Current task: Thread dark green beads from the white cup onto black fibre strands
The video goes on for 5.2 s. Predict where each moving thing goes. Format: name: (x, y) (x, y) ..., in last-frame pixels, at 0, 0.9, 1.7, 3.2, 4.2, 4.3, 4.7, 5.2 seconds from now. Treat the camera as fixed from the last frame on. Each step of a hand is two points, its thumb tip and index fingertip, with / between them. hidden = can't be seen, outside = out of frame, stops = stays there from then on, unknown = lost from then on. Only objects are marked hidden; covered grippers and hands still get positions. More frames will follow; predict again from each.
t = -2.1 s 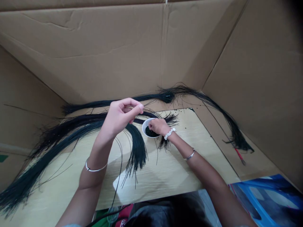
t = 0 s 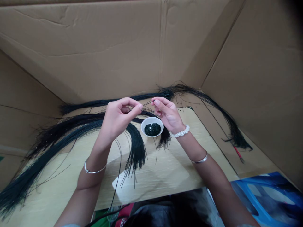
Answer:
single black fibre strand: (146, 104) (146, 106) (145, 107) (136, 107) (146, 102) (146, 102) (148, 103) (148, 104)
left hand: (143, 107)/(141, 110) (144, 109)/(142, 111) (145, 109)/(142, 112) (143, 101)/(142, 105) (145, 105)/(143, 109) (146, 105)/(144, 109) (146, 107)/(144, 110) (146, 108)/(145, 111)
right hand: (154, 101)/(152, 100) (153, 102)/(152, 103) (150, 106)/(148, 106) (153, 127)/(153, 128) (151, 113)/(150, 113) (153, 108)/(152, 109) (158, 101)/(157, 102) (158, 101)/(156, 103)

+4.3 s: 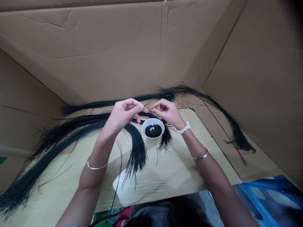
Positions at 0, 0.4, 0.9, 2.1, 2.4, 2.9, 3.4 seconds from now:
single black fibre strand: (147, 104) (149, 105) (149, 106) (150, 110) stops
left hand: (146, 106)/(144, 110) (147, 108)/(145, 111) (147, 110)/(145, 112) stops
right hand: (153, 109)/(153, 110) (159, 102)/(158, 104) (159, 103)/(157, 105) (158, 103)/(156, 106) (156, 103)/(160, 106) (157, 104)/(157, 101) (156, 103)/(157, 101)

